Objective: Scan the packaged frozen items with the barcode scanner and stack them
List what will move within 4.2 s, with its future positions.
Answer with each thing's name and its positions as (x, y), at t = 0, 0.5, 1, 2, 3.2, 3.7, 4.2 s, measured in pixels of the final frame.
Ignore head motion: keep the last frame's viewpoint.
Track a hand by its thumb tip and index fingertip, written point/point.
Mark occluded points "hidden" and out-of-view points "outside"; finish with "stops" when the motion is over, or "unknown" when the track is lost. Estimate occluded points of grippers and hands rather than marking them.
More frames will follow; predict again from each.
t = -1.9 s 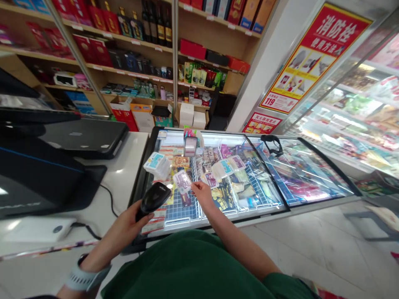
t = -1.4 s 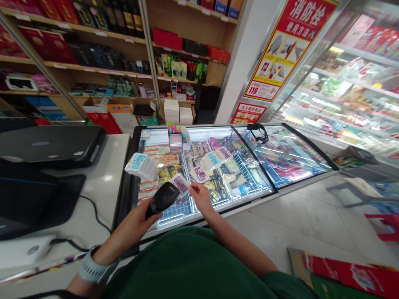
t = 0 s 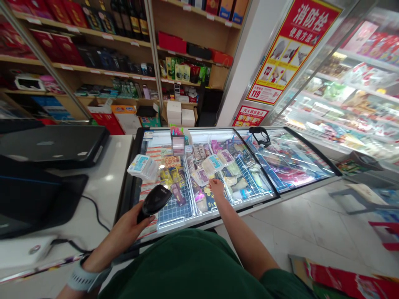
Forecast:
black barcode scanner: (155, 201) (133, 204) (100, 220) hidden (169, 205) (164, 203) (152, 204)
clear packet with blue label: (140, 164) (140, 164) (147, 167) (162, 172) (186, 186) (200, 178) (202, 176)
left hand: (156, 214)/(155, 202) (134, 218)/(133, 208) (104, 232)/(105, 224) unknown
right hand: (209, 177)/(210, 178) (189, 182)/(190, 186) unknown

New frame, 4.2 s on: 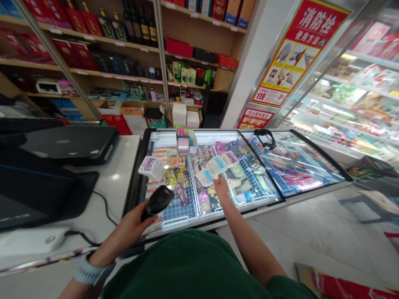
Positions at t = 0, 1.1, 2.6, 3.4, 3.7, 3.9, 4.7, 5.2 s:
black barcode scanner: (158, 201) (114, 212) (172, 203) (172, 202) (164, 199) (160, 200) (133, 205) (118, 211)
clear packet with purple label: (148, 165) hidden (187, 187) (188, 187) (205, 176) stops
left hand: (158, 214)/(157, 201) (117, 224)/(118, 218) (168, 216)/(171, 201) (171, 214)/(172, 201) (164, 213)/(163, 201) (159, 213)/(158, 200) (134, 217)/(134, 207) (119, 224)/(120, 217)

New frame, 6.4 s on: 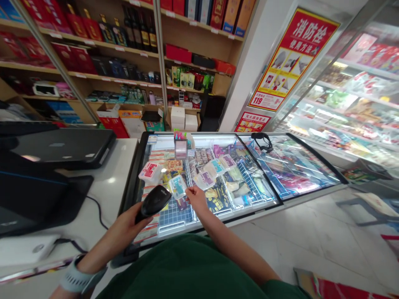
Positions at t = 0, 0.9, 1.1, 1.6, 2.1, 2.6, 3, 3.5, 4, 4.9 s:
black barcode scanner: (155, 202) (168, 203) (169, 203) (170, 203) (168, 203) (164, 199) (149, 191) (153, 188) (146, 195) (109, 220)
clear packet with blue label: (178, 186) (185, 188) (185, 189) (186, 189) (187, 189) (203, 178) stops
left hand: (153, 215)/(152, 203) (166, 216)/(167, 205) (167, 216)/(168, 204) (168, 216)/(169, 203) (167, 216)/(168, 204) (157, 212)/(162, 197) (146, 198)/(150, 183) (149, 193)/(158, 181) (146, 202)/(153, 188) (111, 232)/(113, 222)
right hand: (185, 190)/(185, 191) (194, 194)/(193, 195) (194, 194)/(193, 194) (194, 194)/(193, 195) (197, 192)/(196, 193) (213, 180)/(214, 183) (173, 203)/(167, 193) outside/(57, 291) (112, 231)/(104, 211) (148, 174)/(154, 180)

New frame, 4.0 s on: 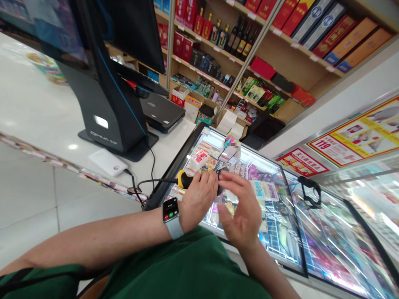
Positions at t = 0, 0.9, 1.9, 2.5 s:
black barcode scanner: (211, 181) (173, 181) (201, 185) (215, 197)
clear packet with red label: (201, 157) (202, 157) (219, 177) (226, 189)
left hand: (211, 187)/(217, 178) (174, 191)/(172, 184) (201, 197)/(197, 185) (213, 209)/(210, 197)
right hand: (220, 203)/(220, 184) (201, 160)/(202, 168) (224, 183)/(224, 185) (234, 200)/(233, 200)

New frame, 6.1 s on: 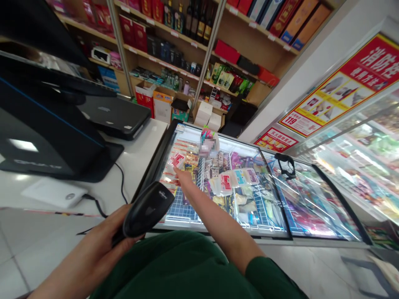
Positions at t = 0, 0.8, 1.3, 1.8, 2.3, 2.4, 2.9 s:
black barcode scanner: (147, 210) (155, 205) (180, 198) (193, 205) stops
clear packet with red label: (178, 161) (179, 161) (202, 178) (208, 188) stops
left hand: (135, 233)/(143, 211) (147, 222)/(151, 206) (176, 214)/(178, 198) (186, 221)/(189, 202) (189, 222)/(190, 206) stops
right hand: (173, 166)/(176, 172) (186, 167)/(186, 168) (210, 188)/(211, 189) (219, 199)/(219, 198) stops

